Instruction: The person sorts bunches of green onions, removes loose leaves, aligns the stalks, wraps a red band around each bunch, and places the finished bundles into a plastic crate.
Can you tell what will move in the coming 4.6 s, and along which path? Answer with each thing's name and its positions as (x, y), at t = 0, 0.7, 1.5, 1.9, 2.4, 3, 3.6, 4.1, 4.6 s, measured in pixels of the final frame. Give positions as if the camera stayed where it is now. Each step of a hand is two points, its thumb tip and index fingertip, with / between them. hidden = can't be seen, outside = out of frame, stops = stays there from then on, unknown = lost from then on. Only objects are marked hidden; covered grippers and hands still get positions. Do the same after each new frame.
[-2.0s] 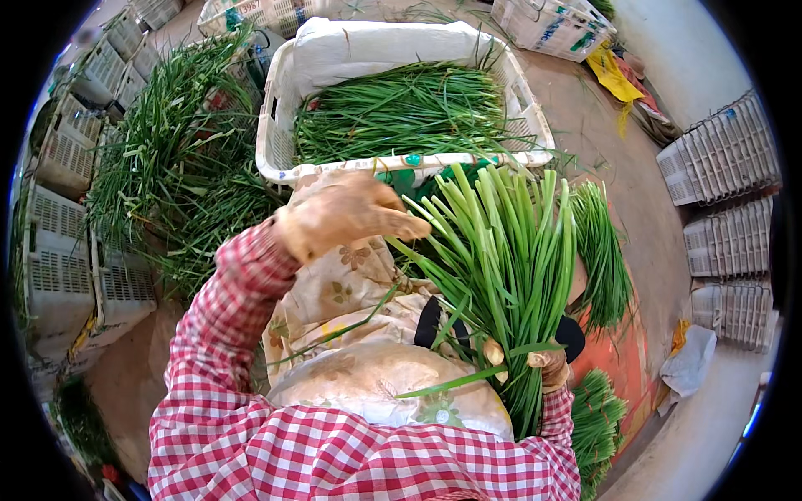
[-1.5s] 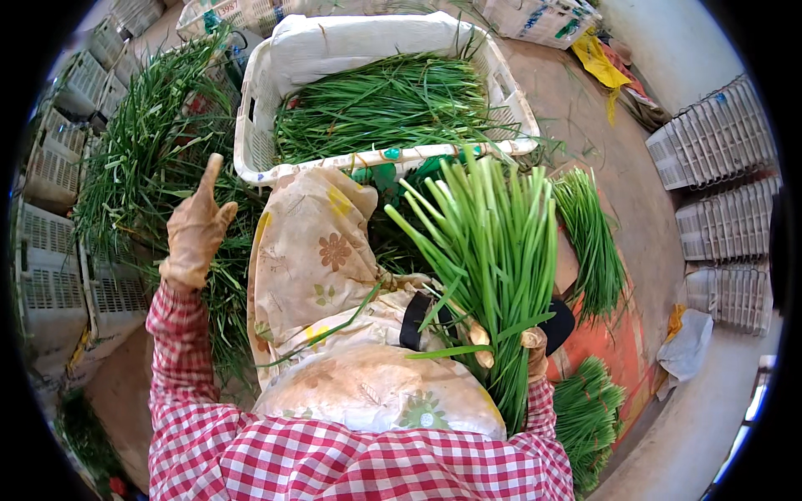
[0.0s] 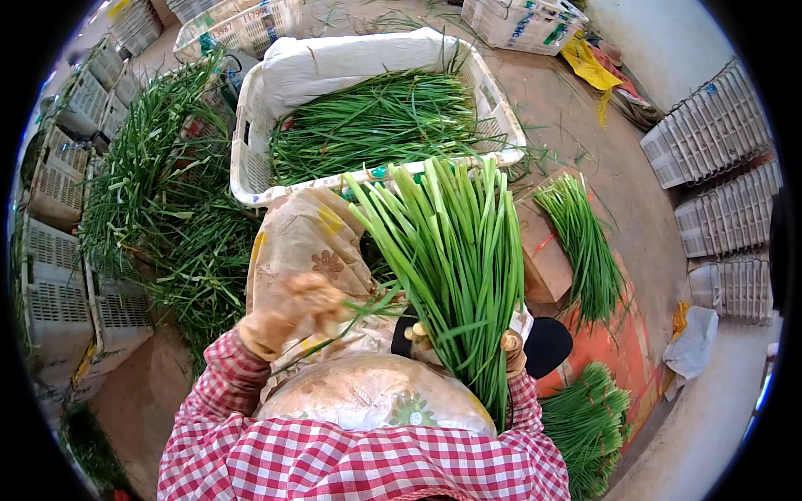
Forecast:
bunch of green onions: (457, 269) (432, 276) (428, 276) (417, 277) (435, 278) (432, 274) (416, 275) stops
left hand: (333, 294)/(337, 303) (381, 197)/(382, 212) (373, 210)/(371, 228) (146, 211)/(147, 196) (201, 200)/(198, 189) (318, 202)/(321, 209) (288, 193)/(299, 143) (251, 168)/(297, 156) (335, 216)/(343, 213)
right hand: (498, 338)/(441, 301) (466, 358)/(415, 318) (458, 353)/(422, 322) (465, 347)/(422, 322) (474, 355)/(442, 313) (467, 365)/(431, 317) (472, 359)/(421, 318) (473, 358)/(414, 322) (471, 357)/(430, 317)

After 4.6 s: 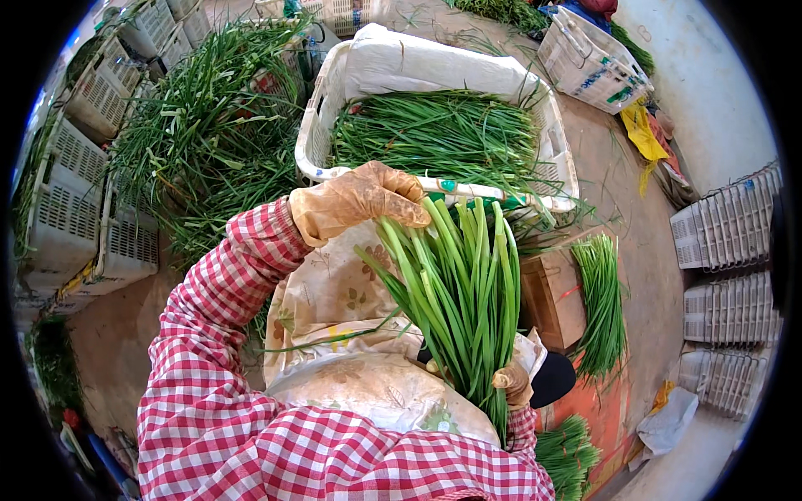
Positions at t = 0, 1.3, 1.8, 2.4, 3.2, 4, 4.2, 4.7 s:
bunch of green onions: (464, 294) (458, 295) (446, 301) (474, 291) (472, 242) (481, 257) (472, 289) (463, 302)
left hand: (423, 218)/(426, 217) (289, 115)/(303, 121) (441, 241)/(446, 226) (155, 64)/(161, 43) (425, 181)/(475, 184) (474, 176)/(526, 190) (465, 206)/(493, 198) (475, 215)/(482, 205)
right hand: (499, 378)/(464, 334) (489, 372)/(470, 334) (481, 371)/(457, 333) (508, 362)/(469, 319) (453, 296)/(506, 258) (526, 97)/(497, 97) (459, 171)/(451, 163) (506, 198)/(534, 168)

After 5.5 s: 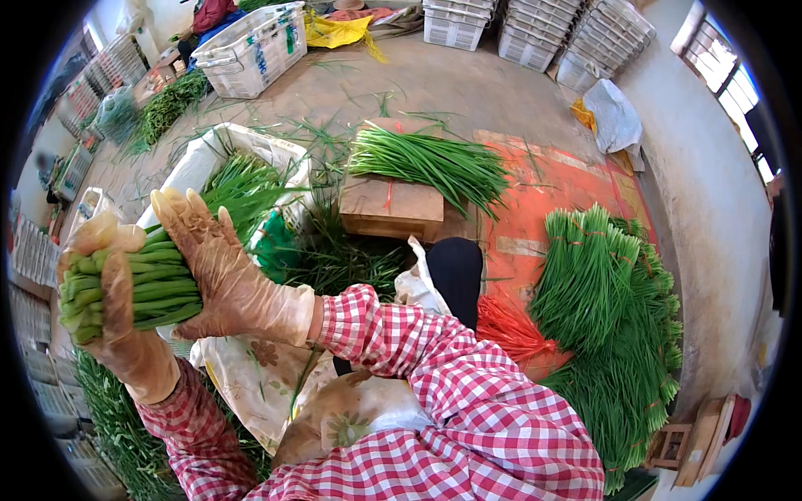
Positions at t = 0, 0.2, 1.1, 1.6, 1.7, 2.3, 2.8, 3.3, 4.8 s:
bunch of green onions: (169, 269) (187, 229) (454, 147) (419, 161) (420, 160) (419, 160) (466, 126) (409, 160) (399, 158)
left hand: (109, 262)/(98, 231) (94, 226)/(103, 167) (347, 200)/(333, 192) (343, 250)/(335, 248) (368, 201)/(360, 201) (347, 224)/(344, 222) (338, 222)/(338, 226) (304, 301)/(299, 307) (414, 167)/(420, 147)
right hand: (184, 334)/(167, 198) (195, 288)/(189, 152) (450, 150)/(462, 133) (418, 162)/(427, 147) (416, 163)/(425, 148) (415, 162)/(424, 148) (453, 132)/(453, 131) (404, 176)/(407, 140) (379, 135)/(379, 136)

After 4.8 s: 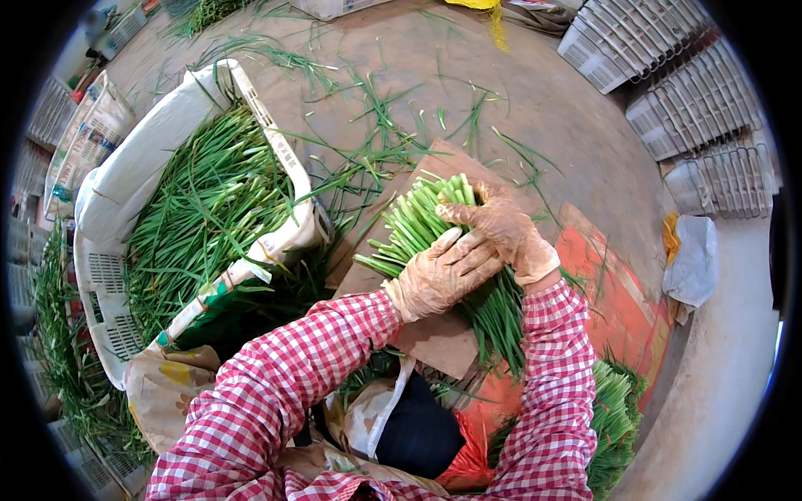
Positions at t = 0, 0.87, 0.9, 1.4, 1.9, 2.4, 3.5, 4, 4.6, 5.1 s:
bunch of green onions: (457, 257) (463, 264) (464, 264) (465, 277) (478, 278) (488, 288) (472, 274) (464, 273) (458, 276) (458, 276)
red band: (415, 326) (415, 326) (415, 326) (415, 326) (415, 326) (415, 326) (415, 326) (481, 189) (417, 325) (416, 326)
small handful of green onions: (461, 198) (465, 196) (470, 194) (482, 212) (570, 254) (574, 445) (467, 413) stops
left hand: (470, 279)/(497, 259) (448, 268)/(474, 245) (448, 268)/(474, 244) (460, 278)/(464, 235) (469, 251)/(484, 224) (461, 243)/(474, 218) (475, 242)/(486, 206) (477, 247)/(469, 220) (386, 317)/(387, 317) (305, 379)/(312, 373)
right hand: (446, 204)/(447, 195) (446, 200)/(441, 187) (454, 195)/(448, 182) (451, 185)/(453, 173) (577, 204)/(557, 197) (534, 387)/(541, 385) (479, 239)/(475, 228) (475, 187)/(483, 193) (487, 191)/(480, 199) (486, 191)/(480, 198)

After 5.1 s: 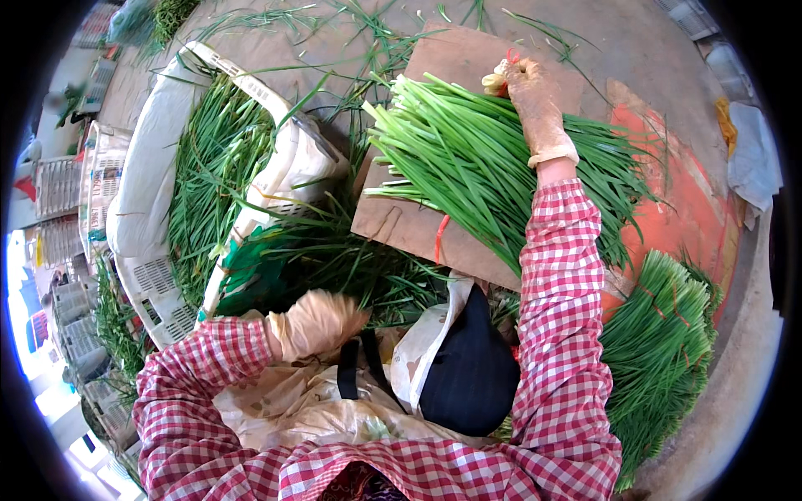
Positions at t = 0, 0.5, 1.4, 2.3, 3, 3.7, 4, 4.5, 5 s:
bunch of green onions: (491, 165) (491, 165) (491, 165) (491, 165) (502, 182) (508, 179) (503, 179) (517, 179) (497, 176)
red band: (441, 235) (438, 235) (440, 234) (467, 246) (460, 133) (467, 136) (477, 150) (485, 179) (444, 185)
left hand: (349, 320)/(357, 311) (410, 248)/(409, 251) (326, 280)/(323, 270) (447, 251)/(459, 245) (459, 153)/(468, 165) (462, 140)/(469, 147) (471, 148)/(476, 152) (433, 229)/(421, 141) (439, 249)/(425, 162)
right hand: (502, 63)/(500, 74) (500, 62)/(498, 74) (505, 61)/(505, 72) (502, 76)/(499, 86) (459, 127)/(458, 121) (467, 144)/(457, 136) (472, 141)/(466, 140) (541, 178)/(525, 174) (458, 212)/(460, 202)

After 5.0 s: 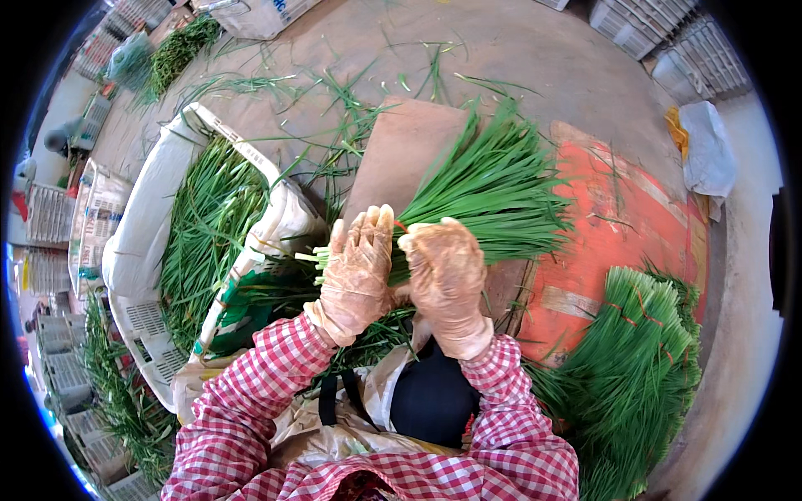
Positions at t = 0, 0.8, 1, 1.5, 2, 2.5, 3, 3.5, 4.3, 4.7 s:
bunch of green onions: (445, 219) (431, 202) (428, 203) (510, 140) (479, 105) (531, 153) (456, 187) (447, 203) (452, 213) (460, 212)
red band: (402, 228) (393, 234) (397, 238) (405, 215) (403, 205) (429, 204) (389, 198) (412, 219) (424, 223) (427, 215)
left hand: (405, 284)/(388, 212) (383, 187)/(388, 176) (377, 197)/(379, 191) (380, 138)/(419, 137) (374, 153)/(394, 145) (401, 161)/(419, 164) (364, 153)/(389, 138) (360, 170)/(370, 149) (334, 322)/(322, 307) (411, 267)/(387, 214)
right hand: (412, 246)/(412, 237) (385, 272)/(377, 279) (369, 271)/(370, 260) (432, 254)/(415, 227) (400, 232)/(409, 187) (410, 242)/(408, 219) (406, 230)/(396, 225) (405, 157)/(392, 173) (452, 217)/(441, 234) (436, 208)/(417, 219)

